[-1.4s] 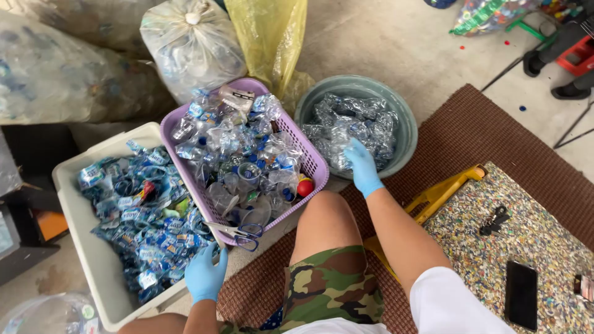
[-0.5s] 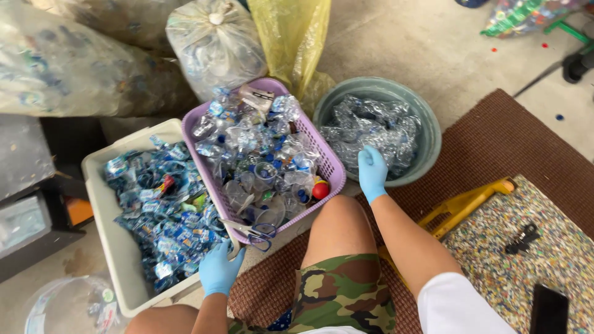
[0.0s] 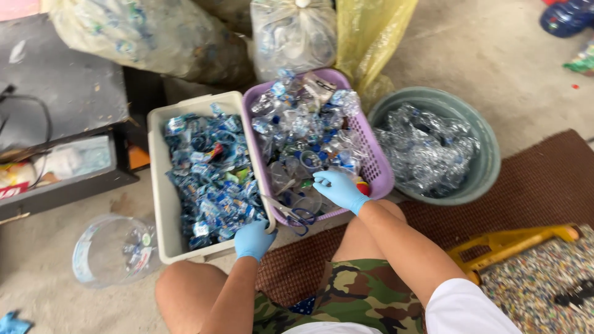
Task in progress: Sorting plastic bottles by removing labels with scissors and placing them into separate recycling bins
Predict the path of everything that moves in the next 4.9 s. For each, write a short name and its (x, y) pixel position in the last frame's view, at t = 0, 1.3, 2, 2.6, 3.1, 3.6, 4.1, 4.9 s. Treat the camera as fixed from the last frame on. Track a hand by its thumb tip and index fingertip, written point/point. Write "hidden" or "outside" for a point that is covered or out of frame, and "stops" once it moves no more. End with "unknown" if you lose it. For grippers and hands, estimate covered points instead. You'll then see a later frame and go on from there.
blue-handled scissors: (290, 213) (290, 213) (290, 213) (290, 213) (290, 213) (290, 213) (286, 212) (279, 252)
small clear plastic bottle: hidden (265, 130) (284, 205) (287, 254) (290, 257) (288, 262) (251, 237) (236, 223)
blue bottle label: hidden (262, 129) (288, 207) (285, 255) (291, 249) (287, 255) (242, 229) (230, 221)
left hand: (275, 233)/(268, 229) (278, 233)/(265, 235) (254, 223)/(253, 214) (286, 254)/(290, 230) (286, 254)/(295, 254) (287, 267)/(307, 255) (239, 229)/(261, 221) (225, 219)/(241, 213)
right hand: (316, 186)/(313, 177) (263, 136)/(269, 136) (288, 212)/(290, 194) (291, 247)/(284, 222) (295, 234)/(287, 213) (292, 238)/(281, 217) (292, 229)/(295, 212) (279, 259)/(275, 248)

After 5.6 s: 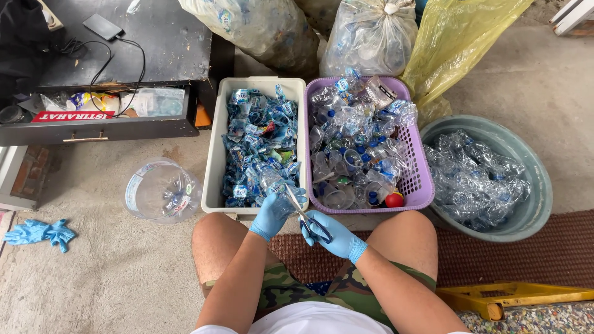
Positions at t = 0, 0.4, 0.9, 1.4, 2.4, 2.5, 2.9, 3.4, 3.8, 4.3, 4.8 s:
blue-handled scissors: (305, 218) (305, 218) (305, 219) (308, 218) (319, 195) (319, 195) (323, 194) stops
small clear plastic bottle: (281, 190) (279, 191) (280, 193) (284, 195) (283, 191) (283, 190) (295, 192) (303, 191) (307, 198) (316, 187) (327, 180)
blue bottle label: (277, 187) (276, 190) (279, 193) (282, 196) (285, 189) (285, 188) (297, 192) (295, 184) (285, 188) (262, 183) hidden
left hand: (280, 183)/(292, 184) (285, 195)/(291, 183) (286, 204)/(291, 191) (292, 206)/(297, 193) (295, 191)/(292, 186) (295, 191)/(292, 185) (307, 200)/(304, 184) (306, 194)/(305, 190) (298, 191)/(288, 196) (277, 189)/(245, 180) (309, 212)/(302, 205)
right hand: (307, 223)/(301, 222) (307, 224)/(306, 226) (307, 226)/(306, 228) (306, 225)/(307, 223) (325, 204)/(326, 196) (326, 203)/(327, 195) (296, 222)/(308, 187) (306, 212)/(312, 192) (303, 216)/(314, 194) (319, 201)/(321, 185) (327, 193)/(332, 184)

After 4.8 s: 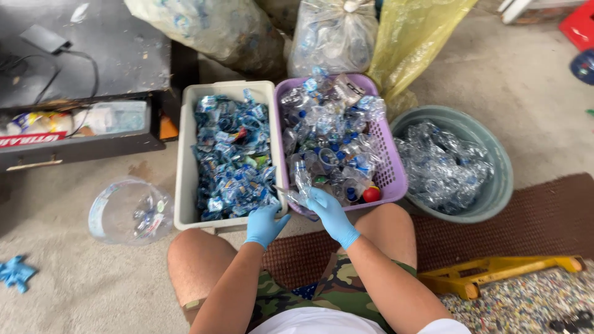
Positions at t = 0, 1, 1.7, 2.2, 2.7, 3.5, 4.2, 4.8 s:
small clear plastic bottle: (303, 183) (456, 162) (437, 151) hidden hidden hidden hidden hidden
crushed clear plastic bottle: hidden hidden hidden hidden (328, 123) (328, 131) (310, 179) (289, 200)
blue bottle label: hidden hidden hidden hidden hidden (321, 133) (305, 185) (272, 196)
left hand: (289, 215)/(281, 209) (289, 220)/(280, 210) (287, 217)/(278, 220) (283, 218)/(278, 216) (282, 214)/(276, 218) (284, 214)/(277, 217) (268, 202)/(268, 189) (273, 195)/(260, 182)
right hand: (304, 196)/(309, 186) (469, 156)/(458, 163) (413, 151)/(412, 150) (331, 148)/(336, 137) (323, 148)/(324, 129) (326, 144)/(333, 122) (322, 197)/(332, 168) (297, 212)/(312, 181)

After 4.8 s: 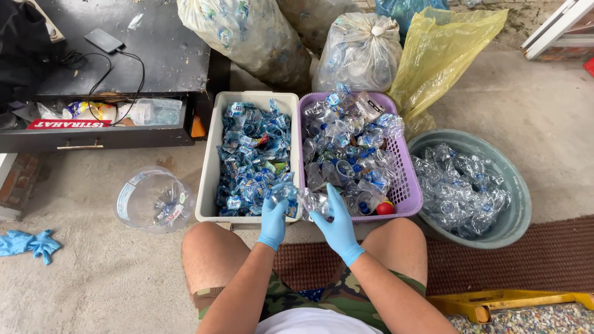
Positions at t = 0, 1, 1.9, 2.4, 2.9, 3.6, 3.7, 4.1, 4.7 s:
blue-handled scissors: hidden (313, 201) (297, 227) (295, 232) (294, 232) (293, 232) (293, 231) (293, 230) (310, 201)
crushed clear plastic bottle: (304, 199) (277, 205) (271, 206) stops
blue bottle label: (289, 194) (271, 197) (266, 198) stops
left hand: (290, 194)/(278, 181) (261, 183)/(249, 189) (261, 187)/(247, 191) (259, 186)/(247, 189) (246, 187)/(244, 188) (247, 189)/(246, 187) (249, 188)/(248, 186) (252, 188)/(251, 184) (244, 189)/(243, 189)
right hand: (312, 210)/(328, 184) (319, 206)/(324, 197) (303, 233)/(301, 237) (298, 238)/(300, 239) (296, 238)/(298, 238) (295, 238)/(297, 237) (295, 238)/(298, 237) (293, 239)/(298, 237) (316, 211)/(317, 202)

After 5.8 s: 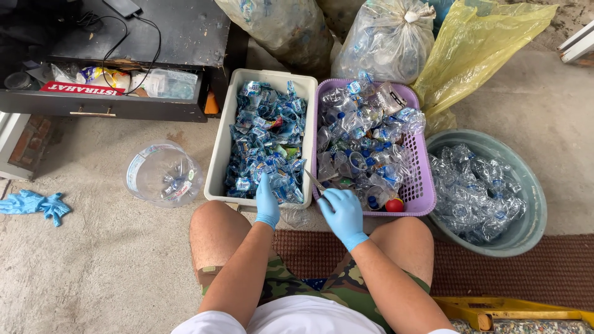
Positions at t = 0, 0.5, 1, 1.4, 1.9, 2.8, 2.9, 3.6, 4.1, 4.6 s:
crushed clear plastic bottle: (287, 200) (300, 184) (316, 187) (313, 196) (318, 192) (320, 192) (321, 192) (445, 177) (470, 180) (471, 172)
blue bottle label: (281, 187) (299, 184) (299, 186) (299, 189) (306, 195) (291, 175) (295, 179) hidden hidden hidden
left hand: (265, 173)/(264, 173) (301, 175)/(294, 168) (299, 184)/(300, 175) (299, 188)/(299, 179) (302, 185)/(302, 185) (286, 183)/(286, 178) (305, 199)/(300, 193) (315, 206)/(302, 205) (315, 207)/(302, 202) (316, 207)/(300, 213)
right hand: (319, 199)/(322, 194) (309, 212)/(310, 195) (318, 207)/(319, 194) (327, 201)/(324, 194) (339, 195)/(331, 187) (337, 194)/(336, 185) (339, 193)/(335, 183) (457, 185)/(451, 182) (485, 186)/(483, 185) (485, 171)/(493, 173)

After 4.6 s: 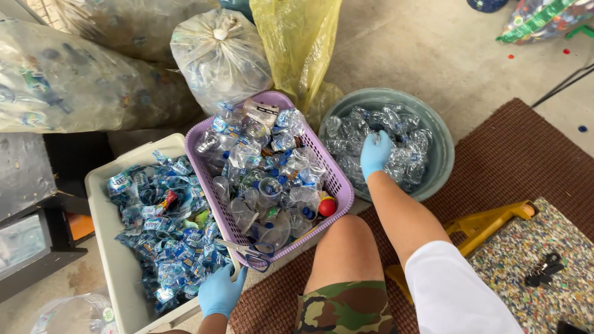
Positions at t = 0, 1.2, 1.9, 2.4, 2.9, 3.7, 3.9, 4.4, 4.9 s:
crinkled clear plastic bottle: (284, 139) (281, 128) (249, 214) (219, 270) (237, 274) (227, 293) (227, 295) (210, 290) (209, 291)
left hand: (246, 267)/(234, 283) (243, 266)/(231, 283) (225, 273)/(227, 265) (188, 278)/(195, 259) (227, 269)/(215, 258) (198, 272)/(193, 273) (192, 286)/(201, 265) (180, 284)/(178, 270) (183, 285)/(181, 271)
right hand: (372, 135)/(382, 130) (286, 130)/(290, 116) (263, 236)/(267, 208) (241, 297)/(233, 275) (240, 310)/(250, 283) outside/(228, 298) (225, 328)/(233, 286) (253, 270)/(251, 253) (257, 272)/(247, 254)

